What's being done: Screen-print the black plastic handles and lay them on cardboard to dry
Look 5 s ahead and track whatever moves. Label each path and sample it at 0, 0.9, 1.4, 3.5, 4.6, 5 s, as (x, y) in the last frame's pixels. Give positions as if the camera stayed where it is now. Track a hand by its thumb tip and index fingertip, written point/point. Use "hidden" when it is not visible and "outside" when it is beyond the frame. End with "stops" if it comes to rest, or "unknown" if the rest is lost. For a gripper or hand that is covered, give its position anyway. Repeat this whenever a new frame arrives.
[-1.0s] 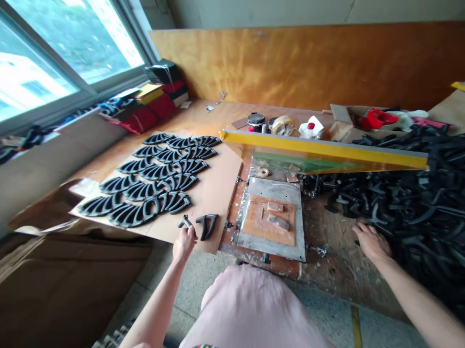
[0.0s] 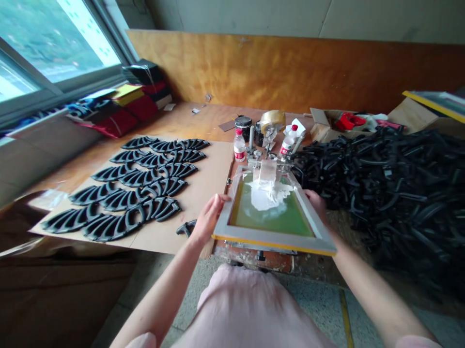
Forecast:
yellow-edged screen printing frame: (272, 209) (262, 212) (271, 204) (273, 197) (262, 212) (271, 200)
small wooden squeegee: (268, 173) (265, 212) (267, 168) (267, 168) (264, 204) (269, 171)
left hand: (220, 196)/(230, 198) (233, 219)/(232, 213) (221, 191)/(231, 195) (219, 181)/(232, 185) (234, 215)/(231, 208) (221, 188)/(232, 191)
right hand: (299, 193)/(292, 190) (269, 217)/(261, 217) (295, 165)/(295, 161) (286, 203)/(283, 200) (266, 212)/(260, 206) (295, 168)/(295, 162)

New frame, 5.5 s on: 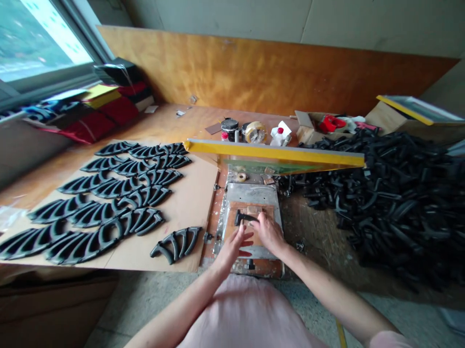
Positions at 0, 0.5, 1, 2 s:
black plastic handle: (246, 217) (142, 266) (151, 258) (149, 258)
black plastic handle: hidden hidden (287, 201) (253, 215)
left hand: (242, 223)/(250, 229) (150, 259)/(163, 265) (159, 255)/(162, 270) (192, 250)/(182, 241)
right hand: (251, 224)/(254, 224) (307, 194)/(303, 198) (285, 200)/(291, 198) (252, 236)/(245, 233)

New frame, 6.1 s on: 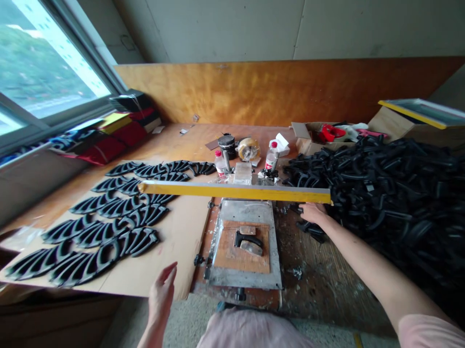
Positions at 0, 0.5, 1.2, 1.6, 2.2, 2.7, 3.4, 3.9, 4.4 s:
yellow-edged screen printing frame: (238, 190) (238, 190) (237, 245) (243, 243) (244, 240) (245, 238) (261, 213) (282, 174) (282, 174)
small wooden squeegee: (243, 174) (243, 174) (243, 174) (240, 216) (238, 226) (233, 243) (234, 192) stops
left hand: (175, 267)/(176, 263) (181, 222)/(184, 216) (190, 234)/(202, 230) (209, 249)/(209, 237) (210, 249)/(211, 239) (210, 249)/(210, 239) (176, 208)/(195, 206) (187, 249)/(188, 237) outside
right hand: (303, 214)/(299, 211) (312, 237)/(301, 232) (281, 227)/(277, 226) (241, 222)/(240, 213) (243, 234)/(243, 234) (243, 246)/(241, 247) (278, 209)/(280, 213) (255, 241)/(260, 243) (255, 239)/(259, 243)

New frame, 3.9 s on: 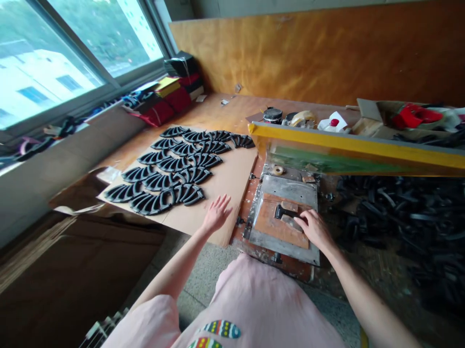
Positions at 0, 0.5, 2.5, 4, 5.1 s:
yellow-edged screen printing frame: (352, 155) (352, 155) (291, 216) (312, 197) (346, 155)
black plastic handle: (288, 214) (287, 213) (237, 204) stops
black plastic handle: hidden hidden hidden (294, 223) (223, 199)
left hand: (232, 209)/(231, 200) (203, 283)/(204, 290) (250, 201)/(254, 199) (248, 174)/(257, 175) (233, 206)/(230, 209)

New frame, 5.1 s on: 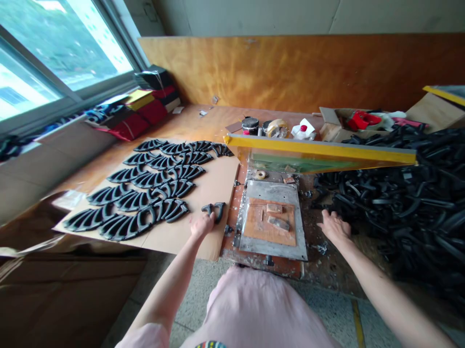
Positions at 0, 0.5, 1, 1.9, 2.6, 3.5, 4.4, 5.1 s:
yellow-edged screen printing frame: (316, 157) (316, 157) (277, 216) (269, 216) (303, 161) (315, 156) (275, 217) (270, 215)
small wooden squeegee: (278, 182) (278, 182) (278, 182) (274, 220) hidden hidden (276, 182) (281, 212)
black plastic handle: (328, 212) (270, 214) hidden hidden (276, 216) (200, 217) (204, 216) (204, 216)
left hand: (220, 215)/(217, 219) (226, 172)/(231, 173) (234, 205)/(240, 203) (242, 221)/(238, 213) (229, 157)/(240, 158) (206, 214)/(207, 225) (236, 212)/(240, 210) (242, 224)/(239, 215)
right hand: (321, 220)/(323, 217) (273, 218)/(266, 211) (310, 199)/(306, 191) (276, 222)/(269, 221) (288, 206)/(294, 209) (334, 225)/(333, 218) (308, 204)/(303, 199) (279, 222)/(276, 227)

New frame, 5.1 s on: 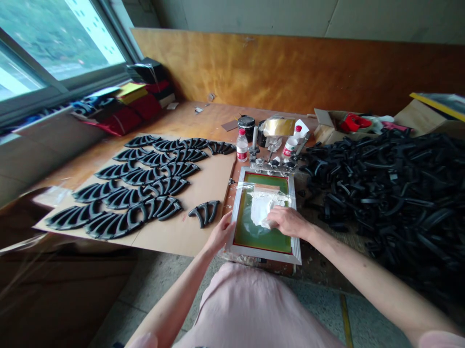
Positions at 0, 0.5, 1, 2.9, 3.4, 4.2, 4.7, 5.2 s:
yellow-edged screen printing frame: (264, 214) (266, 216) (302, 153) (272, 213) (265, 215) (265, 216) (296, 155) (295, 155)
small wooden squeegee: (275, 211) (264, 196) hidden (269, 178) (268, 205) (268, 187) hidden hidden
black plastic handle: hidden hidden (269, 214) (190, 221) stops
black plastic handle: hidden hidden hidden hidden hidden hidden (266, 212) (214, 230)
left hand: (235, 222)/(233, 213) (236, 221)/(230, 209) (223, 152)/(237, 152) (226, 205)/(233, 202) (235, 222)/(233, 214) (234, 218)/(232, 208) (225, 156)/(235, 156) (214, 223)/(219, 229)
right hand: (272, 220)/(269, 224) (264, 204)/(259, 192) (281, 205)/(287, 208) (298, 200)/(293, 198) (269, 211)/(265, 211) (268, 191)/(266, 176) (275, 212)/(280, 213) (289, 207)/(284, 202)

